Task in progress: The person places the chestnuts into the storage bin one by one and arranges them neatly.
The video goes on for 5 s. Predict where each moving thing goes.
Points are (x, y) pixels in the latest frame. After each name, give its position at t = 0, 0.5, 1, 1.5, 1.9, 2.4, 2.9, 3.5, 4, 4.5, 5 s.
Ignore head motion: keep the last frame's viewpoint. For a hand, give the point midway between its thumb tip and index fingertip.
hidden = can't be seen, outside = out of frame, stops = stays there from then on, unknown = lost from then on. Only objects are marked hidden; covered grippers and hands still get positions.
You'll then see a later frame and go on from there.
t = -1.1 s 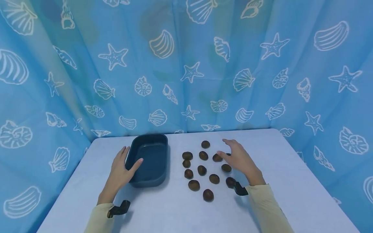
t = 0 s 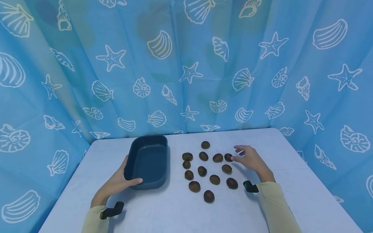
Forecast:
dark teal storage bin: (146, 162) (150, 161) (153, 161) (154, 160) (154, 161) (155, 160) hidden hidden (154, 160) stops
brown chestnut: (228, 157) (228, 157) (229, 157) (229, 158) (230, 156) (222, 151) (206, 148) (182, 148) (162, 155) (152, 163) (149, 168)
left hand: (140, 164) (143, 165) (146, 164) stops
right hand: (234, 152) (231, 155) (229, 157) (229, 157) (230, 155) (224, 150) (208, 147) (185, 148) (166, 154) (155, 161) (153, 167)

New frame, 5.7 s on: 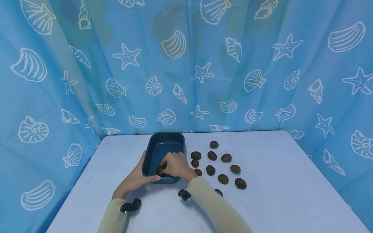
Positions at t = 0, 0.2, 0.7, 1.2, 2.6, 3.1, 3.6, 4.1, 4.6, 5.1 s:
brown chestnut: (226, 158) (226, 158) (226, 158) (226, 158) (226, 158) (226, 158) (226, 158) (226, 159) (222, 154) (213, 152)
right hand: (164, 168) (164, 169) (164, 165) (187, 148) (228, 146) (228, 152) (227, 156) (227, 157) (224, 153) (215, 150)

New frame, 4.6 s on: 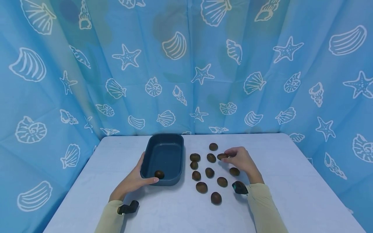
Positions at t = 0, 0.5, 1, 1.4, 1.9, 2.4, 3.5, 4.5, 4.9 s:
brown chestnut: (222, 157) (212, 154) (194, 152) (182, 154) (170, 158) (167, 163) (167, 172) stops
right hand: (224, 155) (215, 152) (198, 151) (184, 152) (173, 157) (170, 162) (170, 169) stops

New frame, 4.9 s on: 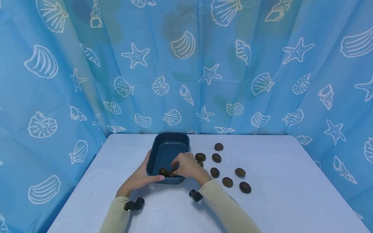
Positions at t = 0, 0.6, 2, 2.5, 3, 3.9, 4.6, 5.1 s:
brown chestnut: (240, 173) (240, 173) (240, 173) (239, 173) (236, 168) (217, 156) (189, 154) (177, 155)
right hand: (175, 168) (201, 149) (239, 166) (239, 171) (236, 166) (216, 156) (191, 152) (179, 154)

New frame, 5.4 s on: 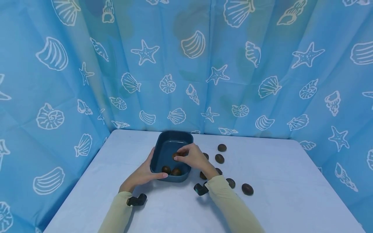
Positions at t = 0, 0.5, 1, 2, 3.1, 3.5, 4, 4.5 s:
brown chestnut: (177, 156) (174, 161) (174, 163) (174, 165) stops
right hand: (178, 154) (176, 158) (175, 160) (175, 162) (211, 145) (220, 146) (222, 151) (222, 154)

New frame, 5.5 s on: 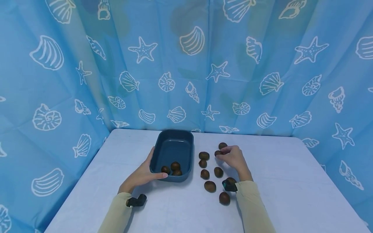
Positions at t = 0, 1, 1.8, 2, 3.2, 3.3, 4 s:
brown chestnut: (219, 153) (194, 146) (169, 154) (165, 156) (160, 166) stops
right hand: (220, 152) (198, 145) (172, 152) (168, 154) (162, 165) (162, 165) (164, 162)

